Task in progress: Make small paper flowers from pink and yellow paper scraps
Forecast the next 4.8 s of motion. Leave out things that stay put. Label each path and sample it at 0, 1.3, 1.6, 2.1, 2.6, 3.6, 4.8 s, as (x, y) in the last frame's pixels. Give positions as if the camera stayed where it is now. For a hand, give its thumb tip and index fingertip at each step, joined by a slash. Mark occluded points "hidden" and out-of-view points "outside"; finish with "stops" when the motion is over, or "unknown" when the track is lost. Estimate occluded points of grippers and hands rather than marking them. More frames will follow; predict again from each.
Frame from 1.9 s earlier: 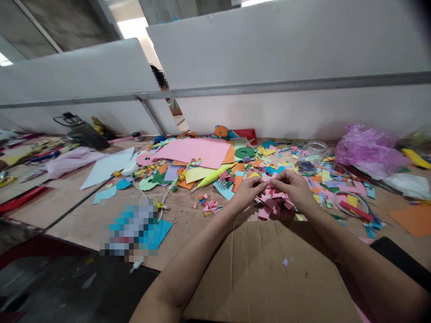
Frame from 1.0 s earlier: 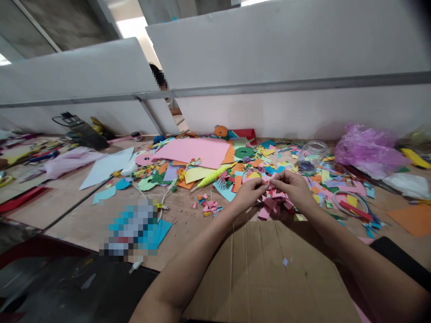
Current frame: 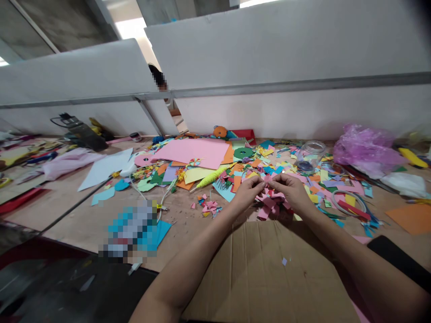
pink paper flower with looped strips: (271, 198) (275, 199) (278, 203) (278, 207) (280, 207) (277, 209) (274, 207)
left hand: (268, 182)/(264, 188) (273, 185)/(269, 192) (278, 189)/(272, 195) (283, 195)/(275, 200) (281, 199)/(277, 206) unknown
right hand: (268, 181)/(273, 187) (273, 178)/(275, 182) (275, 185)/(276, 186) (281, 192)/(283, 193) (281, 194)/(285, 198) (279, 199)/(282, 201) (280, 204)/(276, 204)

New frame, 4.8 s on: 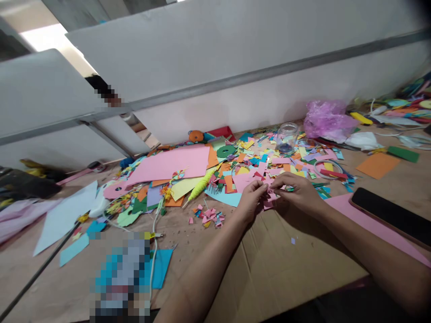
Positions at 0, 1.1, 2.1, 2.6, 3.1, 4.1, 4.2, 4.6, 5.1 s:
left hand: (272, 184)/(267, 190) (275, 186)/(269, 190) (275, 185)/(273, 191) (278, 187)/(276, 189) (275, 186)/(270, 191) (271, 186)/(268, 192) stops
right hand: (275, 189)/(272, 191) (274, 186)/(276, 189) (273, 188)/(273, 186) (274, 186)/(279, 184) (272, 187)/(277, 187) (271, 189)/(275, 194) (271, 190)/(276, 195) (269, 190)/(276, 197) (272, 194)/(270, 193)

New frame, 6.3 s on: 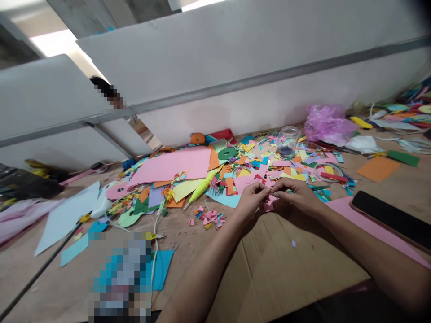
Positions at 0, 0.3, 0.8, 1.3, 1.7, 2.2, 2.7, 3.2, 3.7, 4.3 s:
right hand: (273, 192)/(272, 194) (273, 192)/(274, 194) (273, 192)/(277, 192) (273, 191)/(277, 189) (273, 188)/(276, 191) (273, 188)/(275, 192) (274, 189)/(277, 193) (274, 188)/(276, 191) (274, 191)/(274, 193) (275, 189)/(279, 187)

